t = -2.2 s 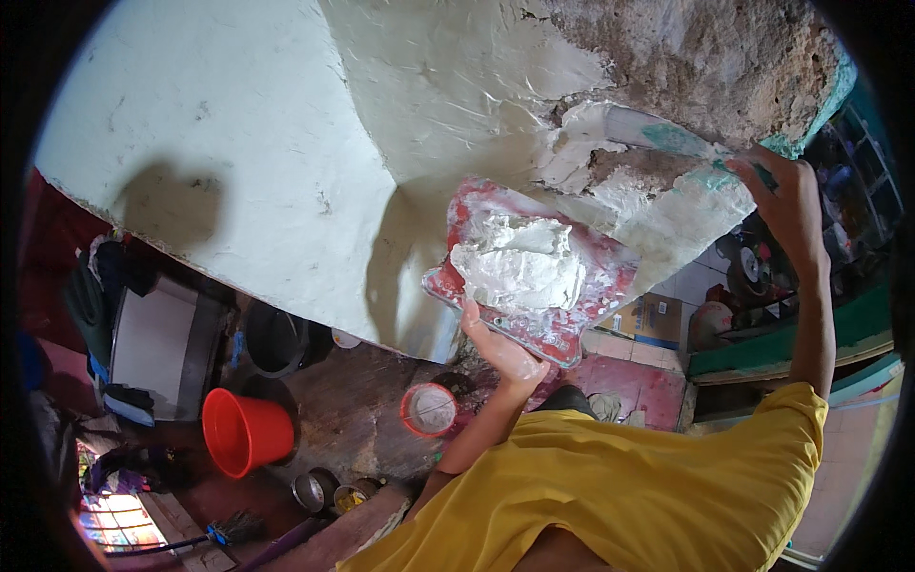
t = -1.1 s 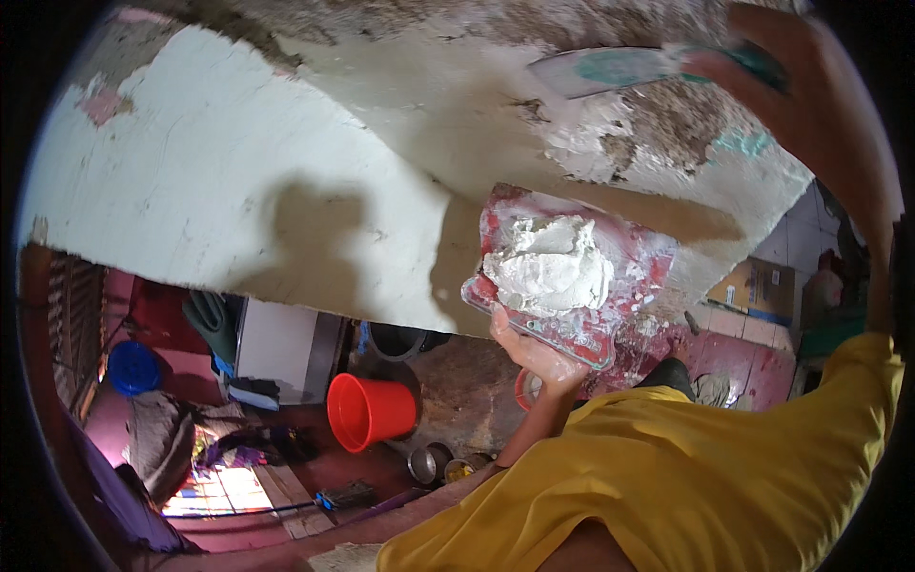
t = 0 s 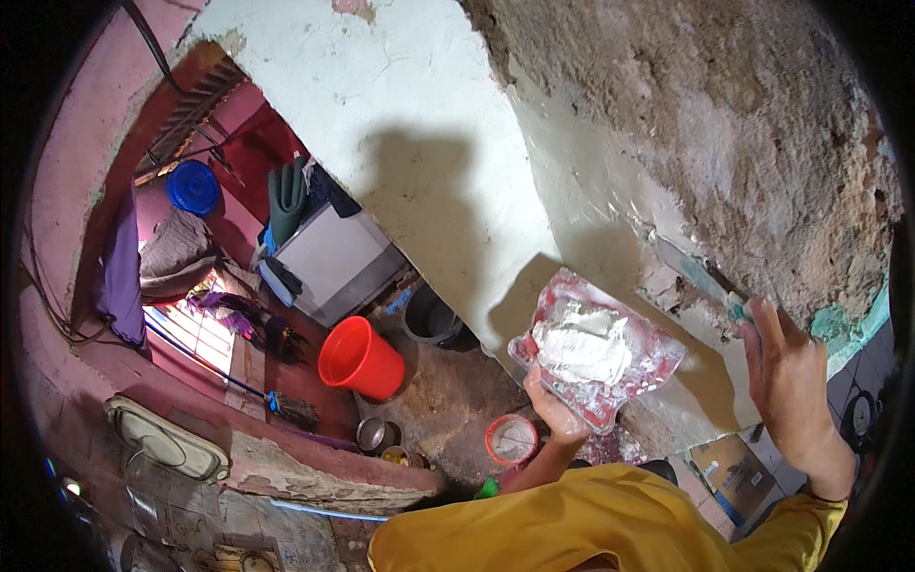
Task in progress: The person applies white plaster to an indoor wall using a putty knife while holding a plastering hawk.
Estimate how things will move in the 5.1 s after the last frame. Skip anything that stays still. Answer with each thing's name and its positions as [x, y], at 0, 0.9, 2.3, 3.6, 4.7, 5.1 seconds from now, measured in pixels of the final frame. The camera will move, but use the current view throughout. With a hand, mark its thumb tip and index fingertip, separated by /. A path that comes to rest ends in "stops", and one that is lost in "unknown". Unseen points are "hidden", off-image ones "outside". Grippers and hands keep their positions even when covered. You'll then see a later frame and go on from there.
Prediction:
red plastering hawk with white plaster: [593, 349] [539, 401] [446, 430] [450, 405] [446, 399] [443, 400]
putty knife with teal handle: [713, 285] [616, 392] [515, 401] [446, 100] [441, 98] [453, 96]
left hand: [534, 365]/[562, 327] [469, 395]/[504, 363] [411, 388]/[431, 392] [388, 405]/[407, 388] [384, 395]/[403, 378] [382, 396]/[402, 380]
right hand: [754, 340]/[759, 313] [653, 398]/[650, 386] [542, 391]/[529, 375] [472, 128]/[473, 119] [448, 138]/[458, 131] [460, 135]/[476, 124]

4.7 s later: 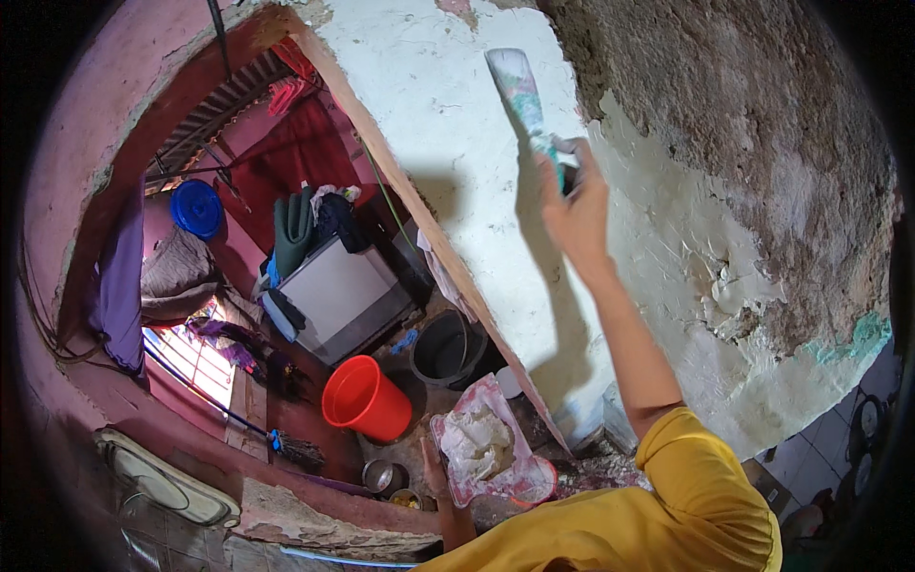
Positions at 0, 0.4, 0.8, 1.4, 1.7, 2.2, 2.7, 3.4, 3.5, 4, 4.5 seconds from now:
red plastering hawk with white plaster: [488, 446] [484, 447] [487, 443] [483, 446] [487, 444] [489, 447] [480, 445] [492, 471] [492, 479] [504, 532] [517, 514]
putty knife with teal handle: [533, 126] [555, 125] [541, 219] [516, 224] [494, 192] [532, 212] [554, 260] [566, 439] [563, 445] [567, 489] [578, 468]
left hand: [420, 443]/[440, 425] [418, 444]/[439, 426] [419, 437]/[445, 420] [417, 440]/[441, 421] [419, 440]/[442, 419] [421, 448]/[444, 426] [414, 455]/[431, 431] [432, 465]/[457, 448] [432, 477]/[457, 456] [441, 547]/[453, 523] [456, 540]/[466, 513]
right hand: [541, 170]/[547, 164] [562, 169]/[574, 159] [558, 251]/[567, 238] [540, 263]/[554, 241] [510, 236]/[524, 222] [548, 250]/[557, 227] [569, 294]/[576, 275] [595, 438]/[587, 417] [592, 444]/[584, 424] [598, 485]/[584, 471] [605, 474]/[596, 451]

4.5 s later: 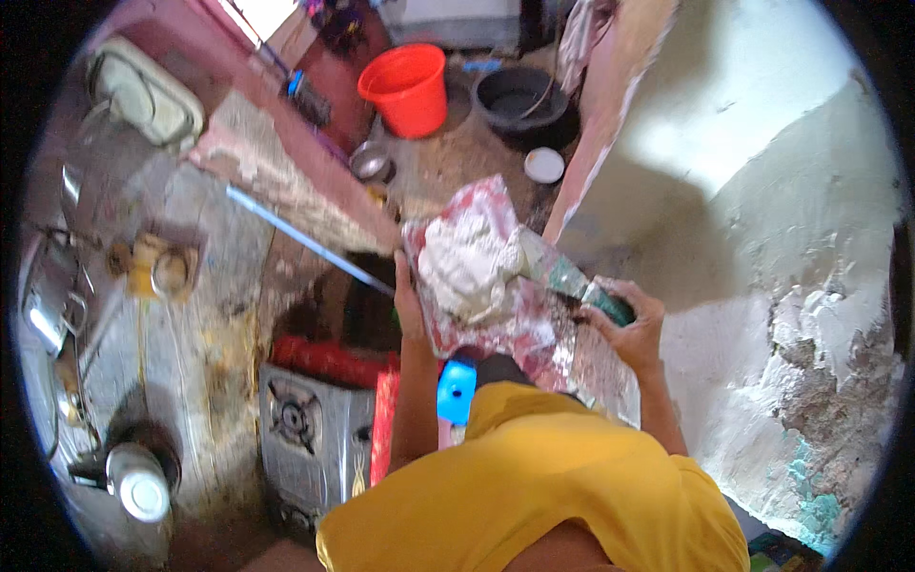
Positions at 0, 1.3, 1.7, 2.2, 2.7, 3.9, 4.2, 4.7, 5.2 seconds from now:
red plastering hawk with white plaster: [475, 273] [483, 175] [475, 173] [473, 168] stops
putty knife with teal handle: [570, 280] [798, 66] [780, 111] [802, 88] [767, 102] [813, 78] [757, 116] [760, 104] [753, 40]
left hand: [398, 256]/[428, 234] [415, 135]/[448, 132] [404, 138]/[439, 132] [402, 132]/[433, 128] [395, 133]/[430, 125] [399, 128]/[430, 121] [401, 127]/[435, 122] stops
right hand: [586, 312]/[600, 282] [780, 98]/[788, 100] [763, 136]/[773, 134] [782, 115]/[791, 119] [753, 129]/[770, 133] [791, 111]/[805, 116] [744, 143]/[762, 143] [753, 132]/[768, 136] [744, 63]/[748, 77]

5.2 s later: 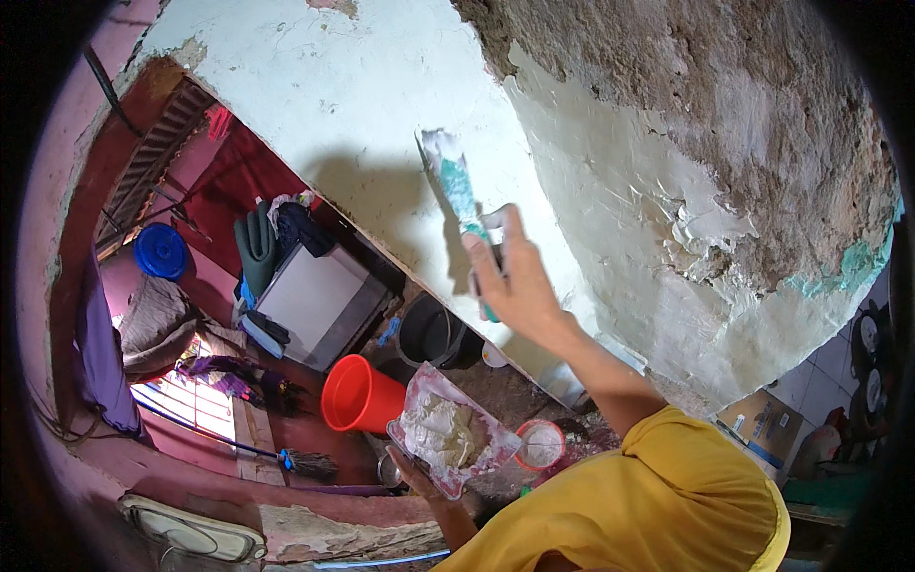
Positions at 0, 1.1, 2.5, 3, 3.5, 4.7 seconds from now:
red plastering hawk with white plaster: [449, 432] [449, 432] [451, 428] [456, 422] [463, 444] [473, 470]
putty knife with teal handle: [460, 200] [468, 157] [491, 146] [517, 196] [502, 401] [526, 416]
left hand: [387, 449]/[406, 425] [387, 454]/[405, 426] [389, 448]/[406, 421] [394, 447]/[405, 423] [404, 443]/[426, 422] [425, 439]/[445, 434]
right hand: [474, 230]/[489, 224] [470, 186]/[493, 185] [504, 188]/[525, 168] [537, 230]/[544, 213] [531, 411]/[521, 389] [548, 400]/[536, 385]

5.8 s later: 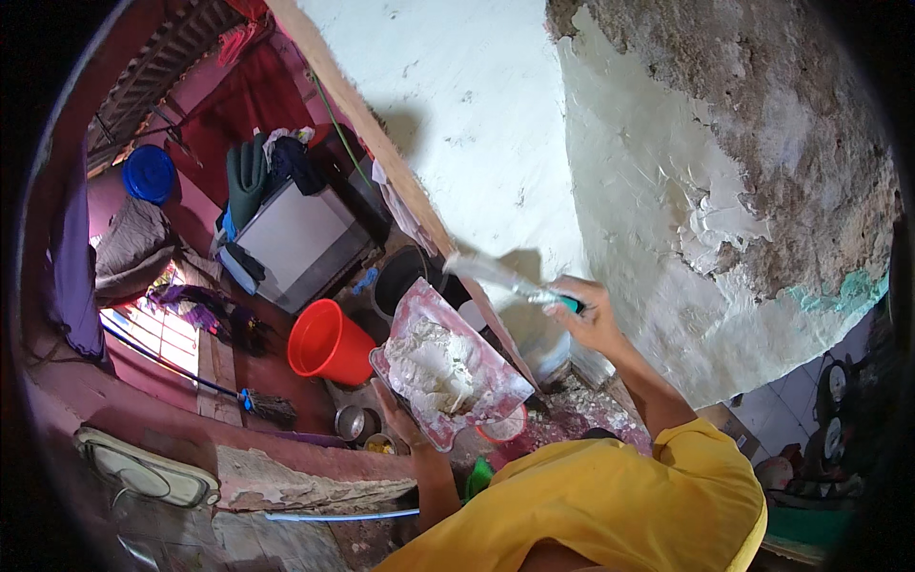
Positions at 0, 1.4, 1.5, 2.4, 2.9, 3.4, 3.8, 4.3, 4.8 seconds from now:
red plastering hawk with white plaster: [446, 366] [432, 387] [429, 387] [423, 379] [413, 378] [419, 375] [421, 380] stops
putty knife with teal handle: [516, 283] [564, 214] [566, 210] [530, 226] [548, 205] [548, 184] [541, 218] [566, 208] [569, 201]
left hand: [374, 384]/[394, 356] [369, 400]/[383, 378] [365, 404]/[379, 382] [364, 388]/[385, 363] [356, 385]/[374, 365] [363, 384]/[373, 364] [360, 388]/[372, 369] [360, 397]/[372, 378] [359, 399]/[373, 380]
right hand: [546, 304]/[541, 290] [566, 240]/[572, 233] [573, 240]/[579, 235] [532, 263]/[540, 264] [544, 234]/[554, 239] [545, 217]/[557, 216] [545, 253]/[561, 242] [573, 242]/[587, 229] [577, 228]/[588, 212]

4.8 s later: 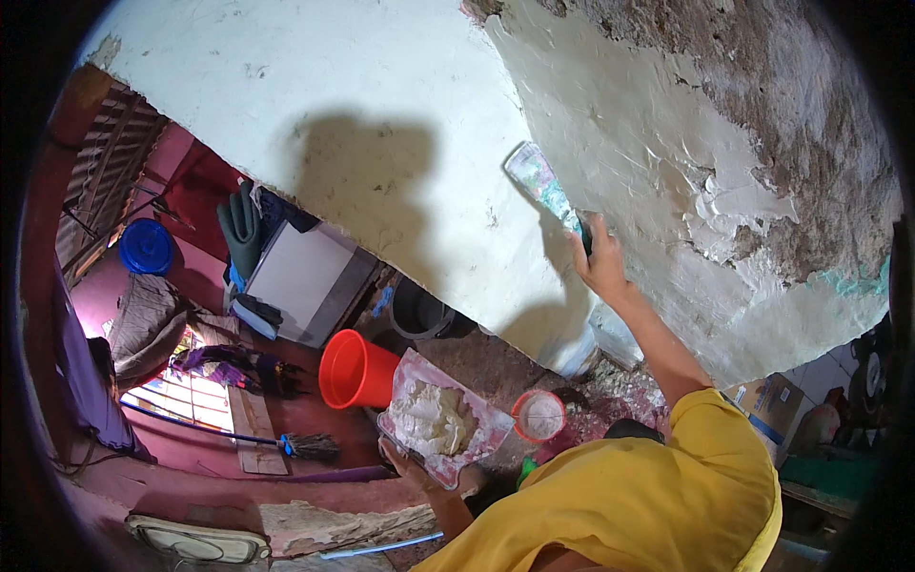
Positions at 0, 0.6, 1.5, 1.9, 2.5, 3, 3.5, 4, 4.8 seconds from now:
red plastering hawk with white plaster: [440, 419] [440, 416] [459, 433] [451, 451] [460, 447] [462, 436] [462, 434] [457, 425] [456, 425]
putty knife with teal handle: [553, 199] [524, 166] [510, 393] [548, 343] [536, 392] [566, 230] [518, 192] [524, 205] [500, 212]
left hand: [378, 445]/[391, 420] [382, 442]/[394, 415] [401, 442]/[414, 418] [391, 431]/[411, 414] [400, 423]/[420, 409] [413, 440]/[429, 423] [411, 438]/[426, 423] [407, 431]/[416, 415] [406, 421]/[421, 403]
right hand: [568, 228]/[577, 207] [544, 205]/[555, 183] [543, 397]/[529, 375] [587, 359]/[572, 332] [567, 392]/[561, 374] [594, 277]/[587, 249] [530, 238]/[537, 210] [531, 273]/[543, 245] [500, 268]/[513, 231]

